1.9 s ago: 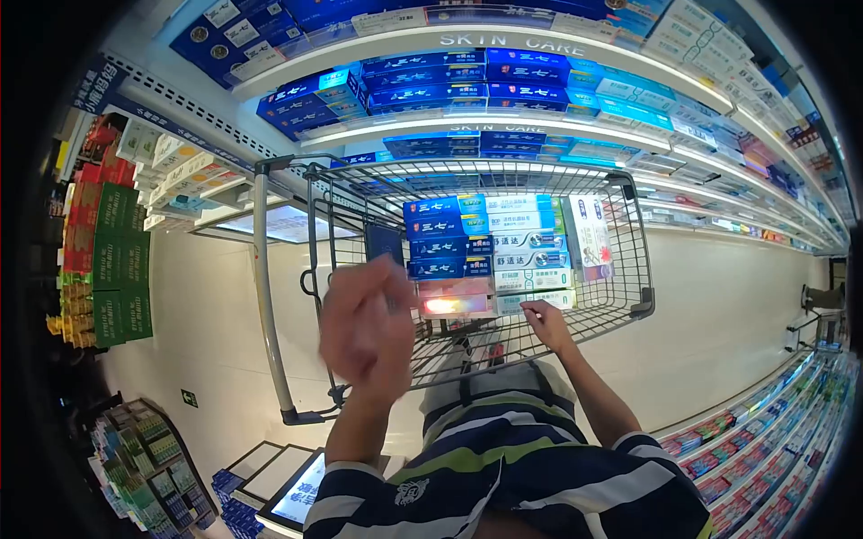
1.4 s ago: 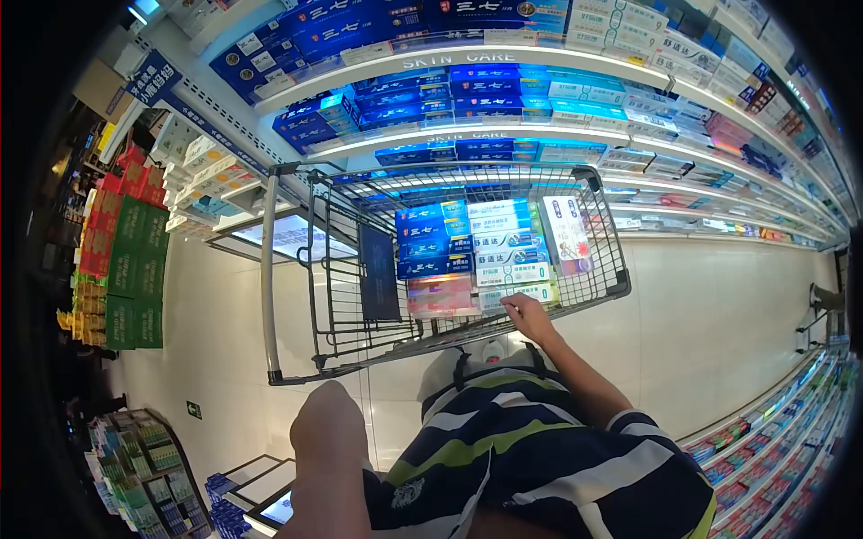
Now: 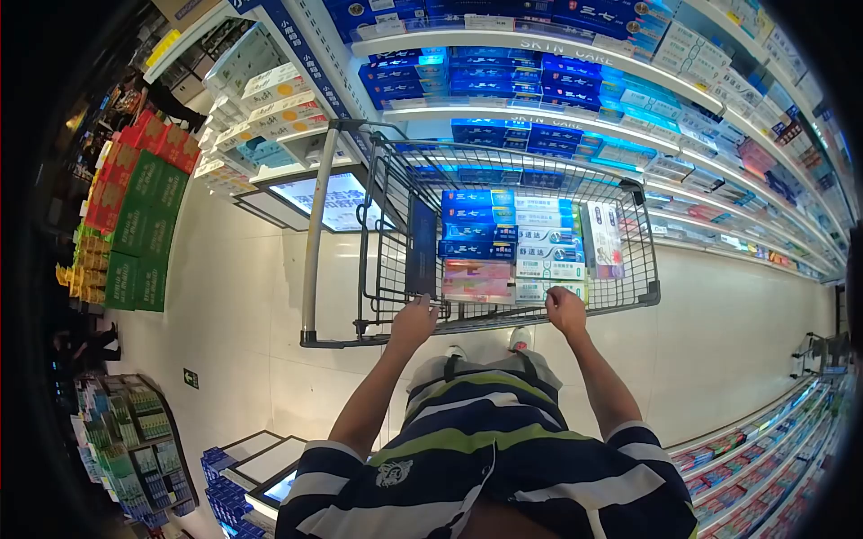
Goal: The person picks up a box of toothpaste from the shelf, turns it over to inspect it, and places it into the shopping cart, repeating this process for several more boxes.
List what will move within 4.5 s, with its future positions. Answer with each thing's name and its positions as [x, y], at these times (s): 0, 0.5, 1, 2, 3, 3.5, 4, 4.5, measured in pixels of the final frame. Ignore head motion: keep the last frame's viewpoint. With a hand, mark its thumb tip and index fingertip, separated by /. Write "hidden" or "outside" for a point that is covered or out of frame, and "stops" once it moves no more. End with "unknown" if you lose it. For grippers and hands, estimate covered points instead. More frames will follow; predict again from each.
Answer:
wire shopping cart: [483, 240] [469, 247] [454, 252] [455, 258] [472, 257] [469, 251] [465, 244] [455, 238]
left hand: [435, 309]/[425, 299] [412, 312]/[407, 303] [390, 316]/[386, 305] [389, 324]/[385, 324] [428, 320]/[424, 318] [419, 307]/[416, 304] [408, 296]/[405, 297] [484, 286]/[479, 283]
right hand: [549, 298]/[550, 296] [528, 304]/[529, 301] [508, 306]/[508, 304] [505, 315]/[506, 316] [533, 304]/[535, 305] [521, 291]/[522, 292] [573, 271]/[576, 274] [563, 266]/[567, 271]

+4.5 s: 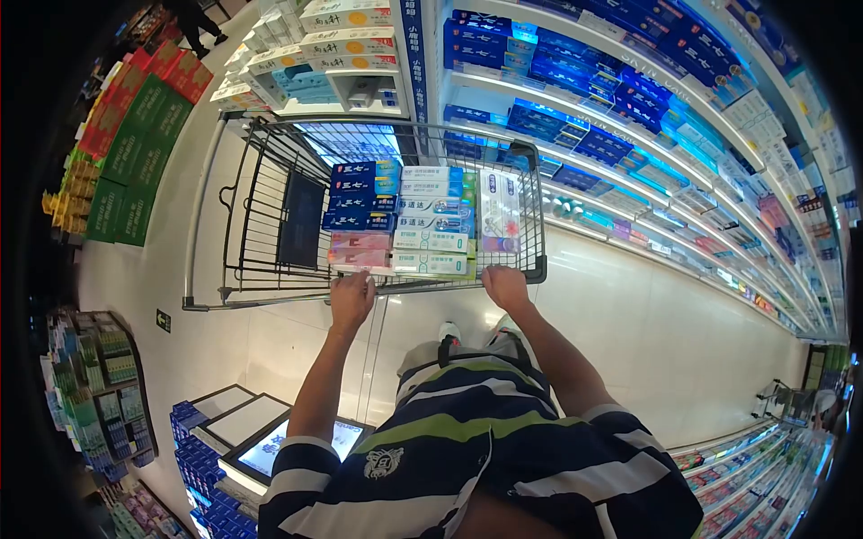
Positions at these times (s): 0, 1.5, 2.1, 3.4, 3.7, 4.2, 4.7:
blue Sanqi toothpaste box: [494, 27] [498, 37] [520, 124] [447, 209] [444, 204] [447, 239] [450, 258]
left hand: [371, 281]/[367, 276] [446, 300]/[428, 283] [455, 239]/[439, 214] [385, 184]/[398, 186] [388, 200]/[393, 188] [400, 244]/[406, 218] [409, 252]/[404, 242]
right hand: [486, 272]/[492, 278] [525, 56]/[534, 35] [560, 144]/[567, 126] [509, 197]/[502, 192] [499, 206]/[497, 199] [502, 234]/[495, 232] [491, 273]/[494, 242]

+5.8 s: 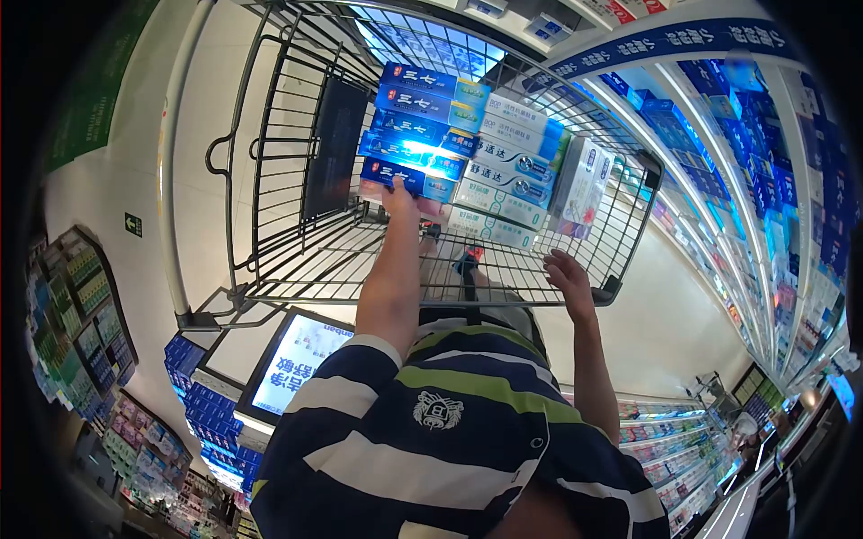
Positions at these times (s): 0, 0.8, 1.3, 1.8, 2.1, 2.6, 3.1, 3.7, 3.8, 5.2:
blue Sanqi toothpaste box: [730, 68] [730, 68] [726, 63] [694, 261] [679, 279] [670, 276] [665, 271] [653, 283] [644, 283] [448, 224]
left hand: [395, 175]/[392, 173] [397, 187]/[401, 190] [444, 201]/[432, 190] [670, 247]/[654, 195] [648, 247]/[640, 228] [639, 247]/[633, 238] [621, 243]/[625, 240] [620, 250]/[616, 235] [609, 245]/[607, 232] [411, 203]/[402, 207]
right hand: [551, 267]/[552, 251] [720, 103]/[743, 90] [709, 91]/[721, 78] [691, 269]/[695, 234] [691, 299]/[696, 268] [689, 295]/[681, 272] [688, 290]/[676, 273] [685, 296]/[680, 272] [681, 291]/[677, 269] [485, 235]/[488, 218]

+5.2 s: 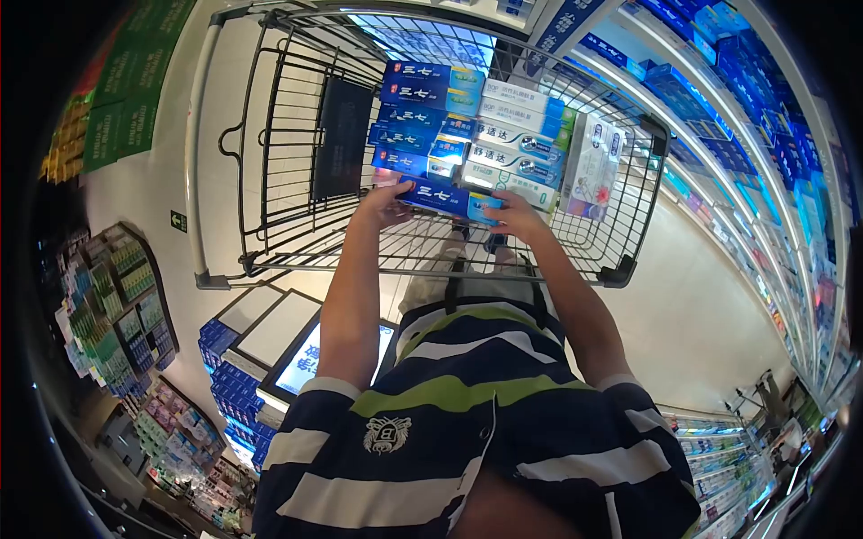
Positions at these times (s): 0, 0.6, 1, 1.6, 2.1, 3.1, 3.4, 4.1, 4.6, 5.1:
wire shopping cart: [431, 148] [431, 148] [431, 148] [431, 148] [454, 153] [459, 168] [461, 165] [460, 171] [463, 163] [463, 163]
blue Sanqi toothpaste box: [448, 201] [417, 197] [412, 187] [408, 187] stops
left hand: [412, 182]/[407, 187] [389, 177]/[386, 184] [395, 172]/[399, 179] [421, 172]/[423, 185] [427, 215]/[413, 211] [483, 283]/[462, 248] [481, 283]/[461, 253] [487, 289]/[483, 253] unknown
right hand: [484, 210]/[491, 196] [440, 203]/[454, 189] [440, 199]/[451, 189] [555, 236]/[560, 226] [598, 280]/[601, 268] [561, 368]/[559, 362] [575, 371]/[572, 367] [613, 361]/[610, 357] outside outside

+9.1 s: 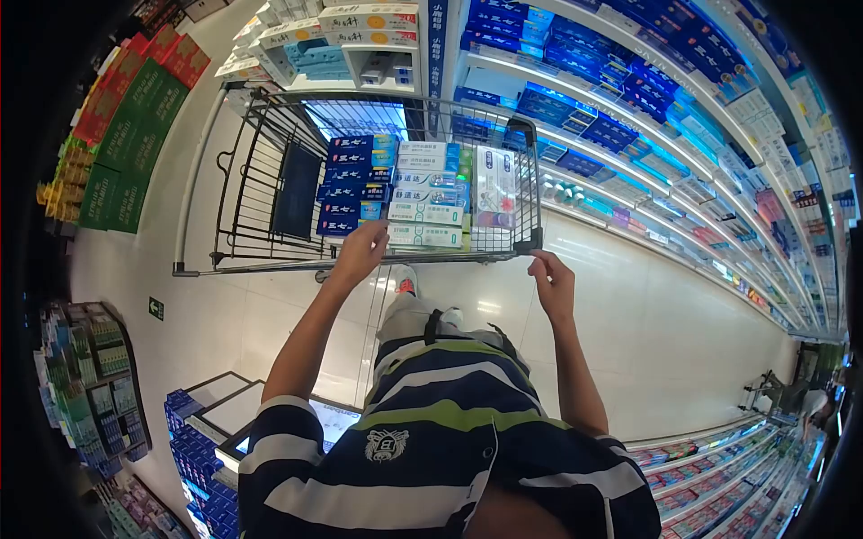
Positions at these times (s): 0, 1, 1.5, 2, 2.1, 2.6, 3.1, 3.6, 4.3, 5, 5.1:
blue Sanqi toothpaste box: [343, 226] [338, 220] [354, 235] [351, 233] [350, 236] [350, 185] [416, 121] [550, 158] [582, 142] [578, 150] [578, 150]
left hand: [387, 235]/[387, 222] [358, 227]/[358, 229] [343, 223]/[346, 233] [346, 226]/[348, 235] [347, 230]/[348, 238] [345, 183]/[348, 189] [387, 120]/[390, 119] [469, 136]/[474, 127] [484, 107]/[499, 112] [479, 117]/[493, 116] [478, 118]/[494, 118]
right hand: [538, 260]/[534, 252] [460, 231]/[462, 228] [458, 232]/[459, 231] [459, 234]/[460, 232] [458, 233]/[460, 231] [408, 194]/[423, 193] [473, 148]/[478, 144] [613, 192]/[607, 175] [650, 179]/[634, 164] [651, 189]/[635, 166] [650, 189]/[634, 168]

